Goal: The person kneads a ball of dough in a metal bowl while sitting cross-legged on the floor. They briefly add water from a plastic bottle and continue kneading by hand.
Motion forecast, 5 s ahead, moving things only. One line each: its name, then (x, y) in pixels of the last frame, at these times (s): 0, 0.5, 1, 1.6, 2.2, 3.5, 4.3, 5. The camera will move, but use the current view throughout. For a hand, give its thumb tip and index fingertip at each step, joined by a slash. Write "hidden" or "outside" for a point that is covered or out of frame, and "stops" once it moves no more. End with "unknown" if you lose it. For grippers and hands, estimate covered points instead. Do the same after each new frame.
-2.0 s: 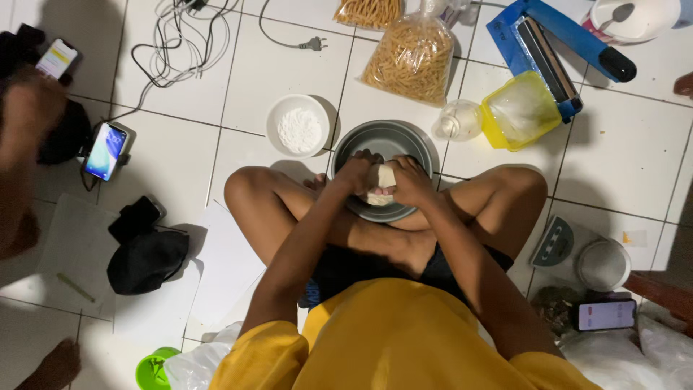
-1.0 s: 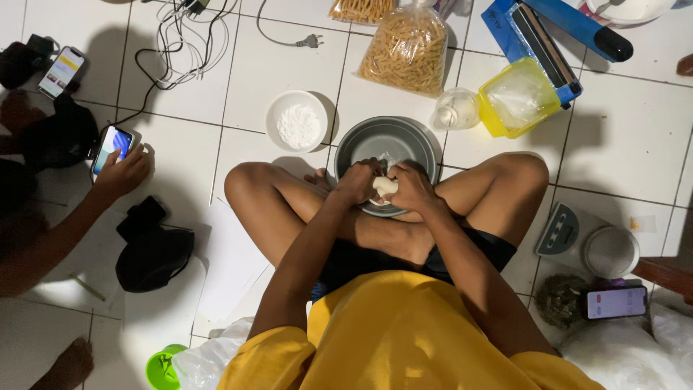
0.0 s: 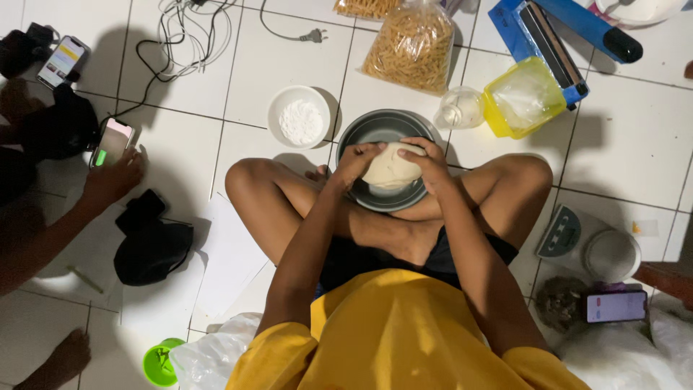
ball of pale dough: (392, 167) (395, 152) (387, 157) (380, 160) (382, 152) (388, 184) (390, 157) (393, 154)
left hand: (387, 148)/(386, 150) (382, 151)/(378, 124) (372, 140)/(368, 141) (370, 119)/(377, 130) (372, 120)/(373, 133) (387, 173)/(384, 166) (386, 141)/(392, 143) (387, 120)/(390, 134)
right hand: (398, 151)/(402, 140) (386, 134)/(392, 127) (361, 164)/(360, 138) (378, 136)/(383, 133) (381, 117)/(387, 131) (396, 182)/(395, 175) (390, 146)/(397, 126) (402, 125)/(397, 120)

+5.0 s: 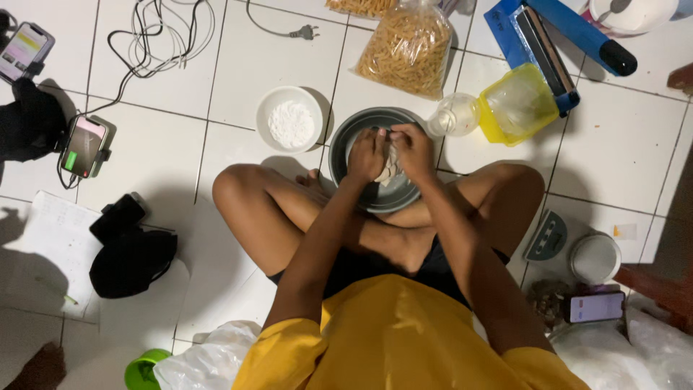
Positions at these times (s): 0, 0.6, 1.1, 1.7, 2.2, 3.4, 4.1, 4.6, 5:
ball of pale dough: (389, 161) (378, 155) (381, 163) (382, 192) (382, 175) (376, 167) (376, 155) (374, 151) (376, 158)
left hand: (383, 127)/(385, 139) (378, 128)/(374, 138) (379, 125)/(374, 135) (377, 179)/(379, 168) (384, 189)/(379, 167) (364, 128)/(370, 141) (370, 120)/(370, 133) (375, 121)/(371, 132) (378, 123)/(373, 131)
right hand: (398, 132)/(393, 127) (390, 126)/(386, 135) (387, 127)/(389, 136) (390, 195)/(388, 181) (385, 182)/(392, 155) (384, 137)/(382, 138) (392, 128)/(387, 129) (382, 118)/(382, 122) (379, 124)/(383, 128)

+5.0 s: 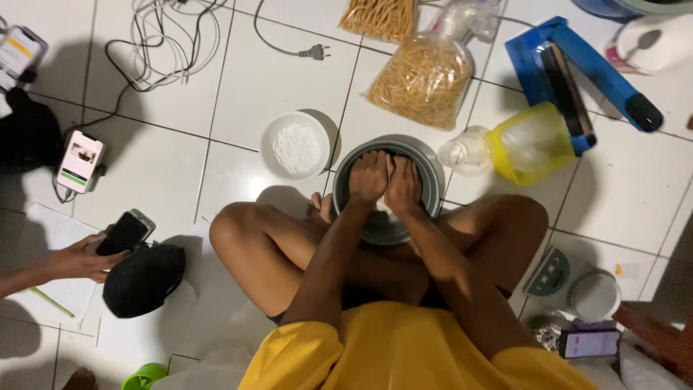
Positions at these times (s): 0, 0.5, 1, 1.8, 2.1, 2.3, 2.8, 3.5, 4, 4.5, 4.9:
ball of pale dough: (384, 193) (386, 194) (394, 225) (386, 226) (397, 198) (382, 188) (388, 208) (381, 199) (383, 194) (378, 194) (389, 222)
left hand: (389, 156)/(383, 163) (376, 193)/(380, 167) (379, 217)/(378, 207) (384, 222)/(381, 209) (392, 204)/(392, 180) (375, 194)/(376, 173) (376, 172)/(379, 173) (384, 164)/(378, 172) (384, 162)/(380, 168) (376, 189)/(382, 167) (381, 215)/(384, 202)
right hand: (390, 159)/(394, 162) (385, 201)/(394, 174) (398, 237)/(403, 226) (394, 224)/(398, 211) (398, 190)/(410, 166) (382, 194)/(389, 172) (374, 236)/(374, 217) (387, 162)/(390, 162) (390, 158)/(391, 160) (379, 197)/(385, 174) (393, 227)/(399, 218)

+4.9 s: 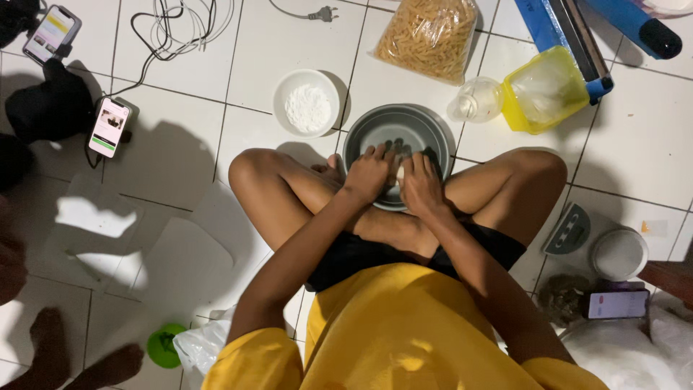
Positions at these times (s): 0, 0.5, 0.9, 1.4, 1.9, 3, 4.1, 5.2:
ball of pale dough: (397, 173) (393, 169) (397, 156) (383, 154) (389, 155) stops
clear plastic water cup: (476, 101) (476, 101) (476, 101) (476, 101) (476, 101) (476, 101) (476, 101) (447, 135)
left hand: (389, 168)/(392, 155) (403, 175)/(383, 166) (387, 134)/(390, 146) (374, 114)/(386, 133) (379, 108)/(384, 124) (389, 108)/(383, 131) (395, 150)/(397, 129) (382, 137)/(394, 128)
right hand: (402, 178)/(406, 167) (392, 180)/(398, 152) (399, 151)/(409, 130) (382, 155)/(376, 137) (397, 118)/(391, 118) (385, 154)/(398, 134) (449, 128)/(445, 127) (430, 158)/(455, 104)

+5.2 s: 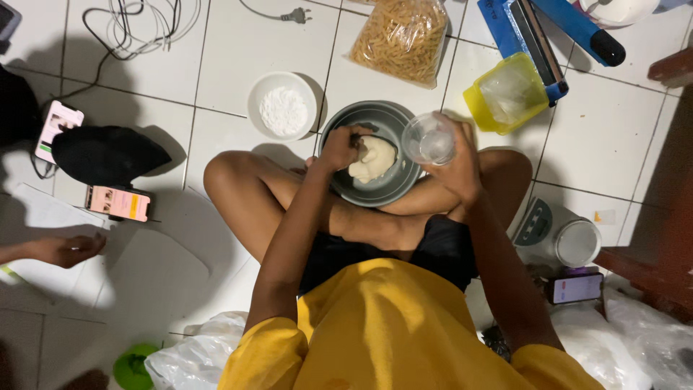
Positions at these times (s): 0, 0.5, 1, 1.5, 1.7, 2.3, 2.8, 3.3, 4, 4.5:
clear plastic water cup: (430, 141) (408, 154) (404, 155) (401, 155) (406, 150) (460, 99) stops
left hand: (363, 142)/(374, 133) (358, 139)/(368, 135) (360, 138)/(368, 134) (360, 138)/(368, 134) (361, 138)/(368, 134) (362, 137)/(368, 133) (368, 155)/(372, 134) (369, 155)/(371, 133) (365, 151)/(362, 142) (367, 160)/(370, 141)
right hand: (413, 163)/(436, 110) (406, 176)/(405, 129) (405, 176)/(399, 130) (403, 176)/(396, 129) (403, 174)/(403, 122) (441, 111)/(476, 90) (376, 156)/(387, 138) (371, 153)/(384, 140) (384, 155)/(383, 145) (383, 165)/(387, 141)

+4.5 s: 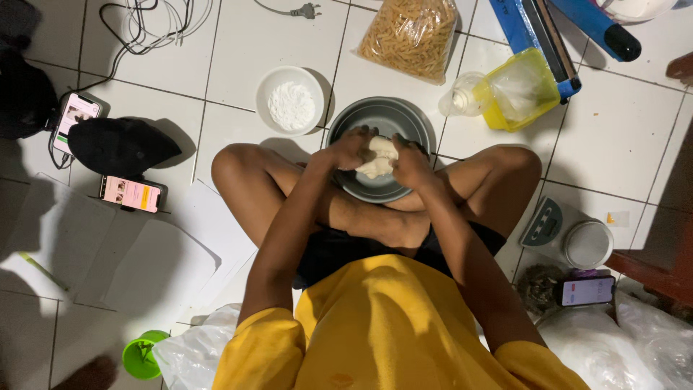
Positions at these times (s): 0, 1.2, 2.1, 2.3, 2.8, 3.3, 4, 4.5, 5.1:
ball of pale dough: (378, 157) (379, 155) (375, 141) (375, 140) (377, 148) (383, 154) (385, 171) (389, 141) (378, 151)
left hand: (374, 156)/(376, 137) (372, 155)/(366, 145) (372, 147)/(373, 124) (374, 140)/(374, 123) (378, 140)/(370, 136) (368, 155)/(365, 151) (385, 168)/(376, 157) (383, 153)/(375, 136) (381, 118)/(370, 126)
right hand: (390, 162)/(394, 138) (382, 155)/(383, 144) (380, 118)/(387, 126) (382, 114)/(386, 123) (384, 114)/(389, 130) (386, 163)/(392, 145) (390, 166)/(396, 157) (400, 143)/(408, 116) (390, 144)/(383, 150)

